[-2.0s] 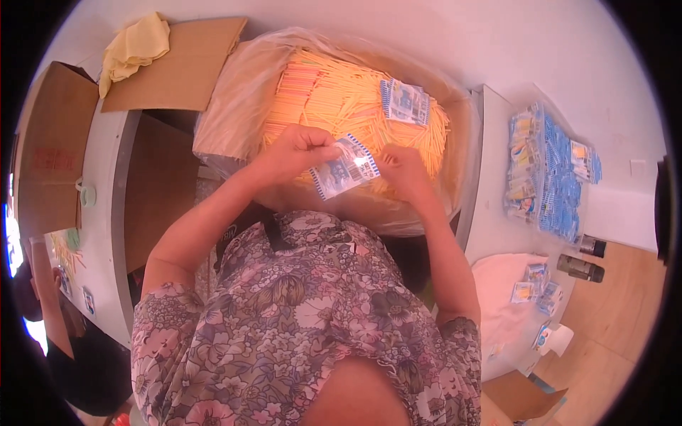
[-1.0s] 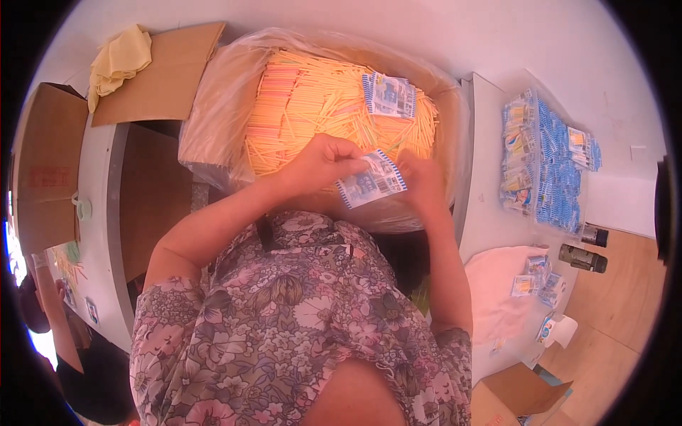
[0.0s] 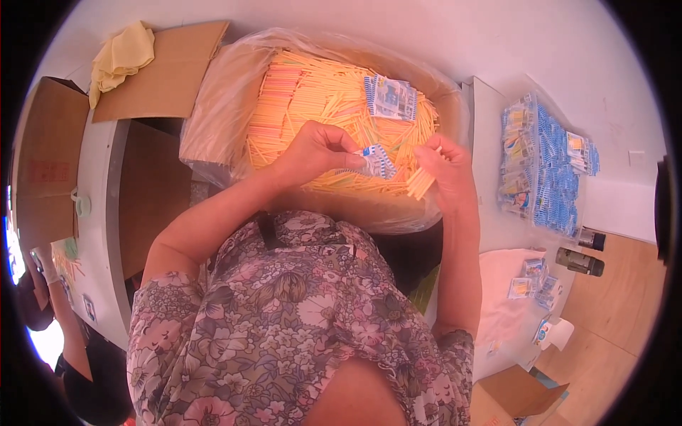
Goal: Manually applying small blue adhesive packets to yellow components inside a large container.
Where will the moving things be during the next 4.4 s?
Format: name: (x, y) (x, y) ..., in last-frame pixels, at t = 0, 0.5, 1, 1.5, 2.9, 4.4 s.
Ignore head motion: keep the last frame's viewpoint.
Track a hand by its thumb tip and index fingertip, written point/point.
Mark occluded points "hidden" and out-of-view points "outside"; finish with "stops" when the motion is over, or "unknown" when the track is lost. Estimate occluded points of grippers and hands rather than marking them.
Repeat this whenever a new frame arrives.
blue and white plastic packet: (374, 162) (369, 171) (371, 175) (390, 170) (519, 284) (519, 284)
blue and white plastic packet: (392, 99) (392, 99) (392, 99) (392, 99) (381, 124) (261, 116)
bunch of yellow sticks: (424, 177) (408, 157) (409, 165) (391, 172) hidden hidden
left hand: (358, 162)/(360, 158) (361, 171)/(366, 166) (363, 176)/(370, 170) (382, 160)/(388, 161) (379, 122)/(381, 98) (253, 114)/(252, 114)
right hand: (416, 151)/(421, 158) (404, 135)/(411, 147) (402, 143)/(411, 153) (415, 153)/(421, 146) (443, 175)/(446, 169) (323, 148)/(324, 146)

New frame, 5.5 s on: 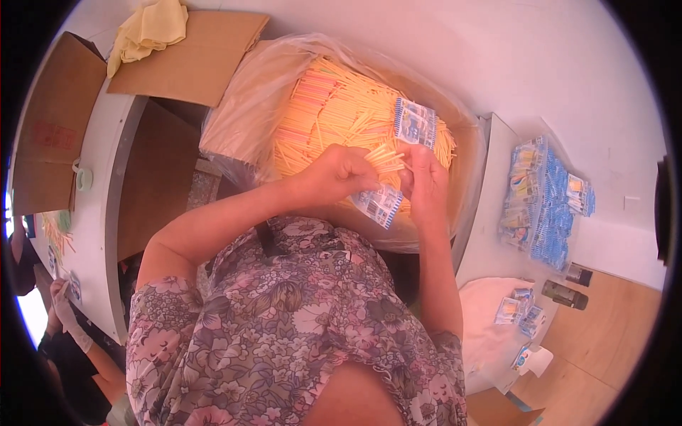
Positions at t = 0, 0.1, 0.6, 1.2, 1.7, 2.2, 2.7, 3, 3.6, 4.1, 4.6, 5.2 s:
blue and white plastic packet: (377, 202) (380, 200) (398, 209) (393, 203) (398, 180) (418, 159) (426, 158) (421, 184) (436, 195) (515, 306) (507, 313) (514, 310)
bunch of yellow sticks: (387, 160) (387, 155) (412, 162) (438, 170) (438, 203) (441, 198) (444, 198) (450, 186) (424, 194) (508, 308) hidden hidden
left hand: (374, 189)/(373, 185) (374, 187)/(375, 184) (387, 192)/(390, 191) (381, 190)/(381, 187) (381, 175)/(384, 172) (397, 157)/(401, 158) (401, 154)/(405, 153) (398, 178)/(405, 175) (415, 182)/(421, 187) (398, 147)/(408, 139) (407, 117)/(412, 100) (403, 114)/(408, 100)
right hand: (411, 151)/(400, 156) (411, 158)/(400, 155) (415, 178)/(406, 165) (419, 161)/(421, 168) (433, 177)/(434, 186) (444, 168)/(442, 174) (444, 171)/(442, 180) (457, 161)/(455, 168) (451, 185)/(458, 182) (516, 310)/(523, 309) (510, 317)/(520, 321) (515, 306)/(523, 303)

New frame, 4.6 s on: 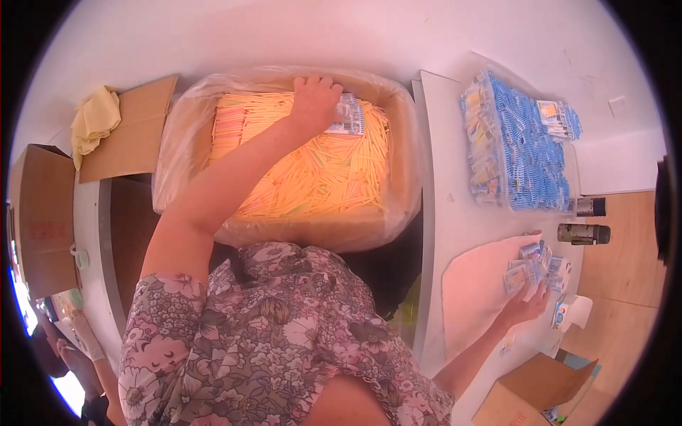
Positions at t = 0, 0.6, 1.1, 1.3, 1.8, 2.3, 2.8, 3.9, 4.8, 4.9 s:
blue and white plastic packet: hidden hidden (345, 114) (343, 121) (297, 132) (242, 150) (256, 170) (296, 227) (211, 173) (212, 172)
left hand: (338, 116)/(335, 97) (334, 114)/(332, 99) (336, 107)/(333, 104) (335, 98)/(335, 95) (286, 128)/(283, 130) (231, 152)/(228, 157) (244, 167)/(240, 172) (289, 221)/(294, 216) (201, 174)/(213, 164) (204, 174)/(215, 163)
right hand: (530, 282)/(543, 282) (523, 269)/(530, 263) (507, 256)/(510, 251) (481, 238)/(483, 232) (329, 155)/(328, 145) (318, 181)/(307, 176) (342, 179)/(336, 172) (309, 219)/(309, 210) (284, 152)/(288, 150) (286, 152)/(290, 149)

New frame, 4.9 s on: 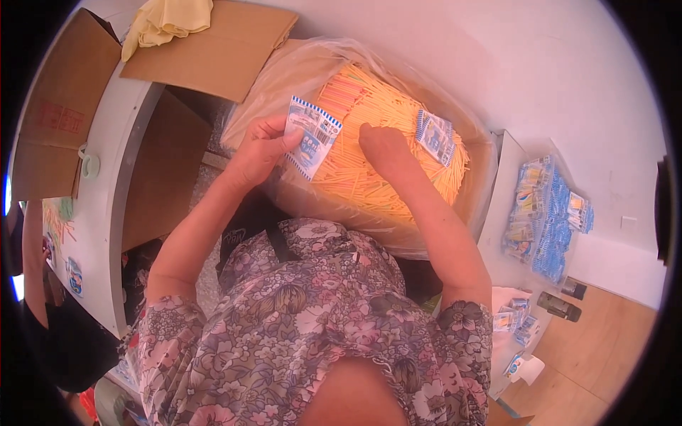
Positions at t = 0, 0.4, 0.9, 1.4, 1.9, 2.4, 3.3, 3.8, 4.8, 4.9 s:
blue and white plastic packet: (310, 136) (310, 137) (338, 148) (412, 211) (429, 230) (439, 219) (430, 196) (434, 208) (433, 201) (433, 200)
bunch of yellow sticks: hidden (390, 135) (410, 108) (413, 161) (432, 180) (465, 188) (454, 220) (450, 198) (451, 191) (450, 193)
left hand: (302, 135)/(315, 127) (301, 136)/(313, 131) (325, 146)/(333, 144) (394, 199)/(401, 196) (405, 214)/(413, 209) (413, 203)/(414, 202) (403, 185)/(405, 186) (403, 197)/(408, 194) stops
right hand: (367, 141)/(372, 140) (388, 118)/(381, 125) (413, 89)/(403, 96) (429, 142)/(401, 140) (425, 175)/(418, 166) (450, 171)/(452, 178) (449, 196)/(452, 204) (452, 172)/(452, 187) (450, 169)/(455, 179) (450, 170)/(454, 179)

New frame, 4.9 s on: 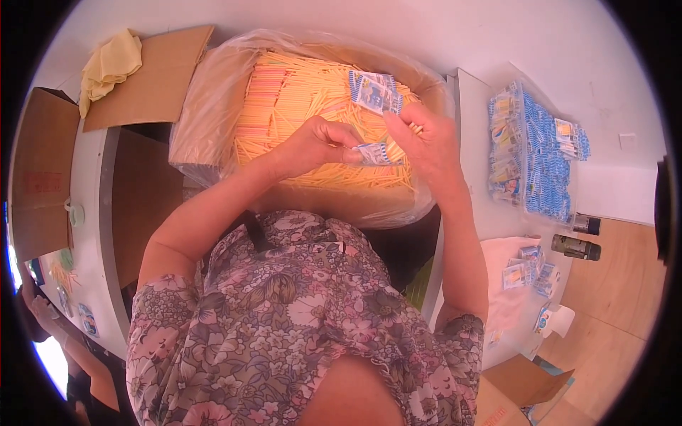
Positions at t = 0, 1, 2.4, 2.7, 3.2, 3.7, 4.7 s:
blue and white plastic packet: (370, 154) (518, 270) (511, 274) stops
blue and white plastic packet: (377, 95) (377, 94) (255, 87) (236, 96) (258, 136) (316, 160) (371, 148)
bunch of yellow sticks: hidden hidden hidden hidden hidden (323, 127) (407, 179)
left hand: (356, 161)/(363, 156) (354, 96)/(362, 85) (246, 89)/(249, 87) (233, 99)/(237, 96) (256, 130)/(256, 126) (313, 154)/(308, 150) (362, 140)/(364, 145)
right hand: (391, 121)/(401, 129) (523, 275)/(531, 270) (310, 119)/(311, 110) (311, 112)/(311, 109) (320, 106)/(318, 105) (331, 134)/(329, 126) (409, 157)/(412, 166)

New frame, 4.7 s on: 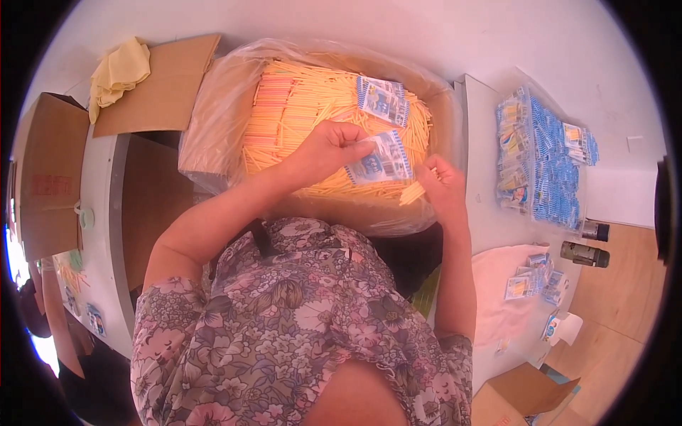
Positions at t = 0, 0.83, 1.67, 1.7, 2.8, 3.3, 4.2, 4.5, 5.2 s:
blue and white plastic packet: (378, 159) (380, 158) (467, 228) (482, 242) (512, 281) stops
blue and white plastic packet: (383, 100) (383, 100) (383, 100) (383, 100) (382, 110) (263, 99) (301, 138) (313, 142) (330, 148)
bunch of yellow sticks: (416, 189) (414, 152) (461, 229) (476, 243) hidden hidden hidden hidden hidden
left hand: (371, 149)/(374, 153) (364, 157)/(370, 152) (401, 153)/(403, 152) (395, 141)/(398, 138) (376, 101)/(373, 101) (247, 97)/(252, 103) (283, 135)/(285, 132) (295, 130)/(298, 129) (314, 136)/(314, 134)
right hand: (418, 167)/(421, 176) (421, 126)/(423, 136) (476, 229)/(484, 219) (492, 241)/(501, 232) (403, 122)/(405, 110) (319, 112)/(321, 107) (317, 105)/(315, 106) (320, 109)/(315, 107) (311, 100)/(322, 104)

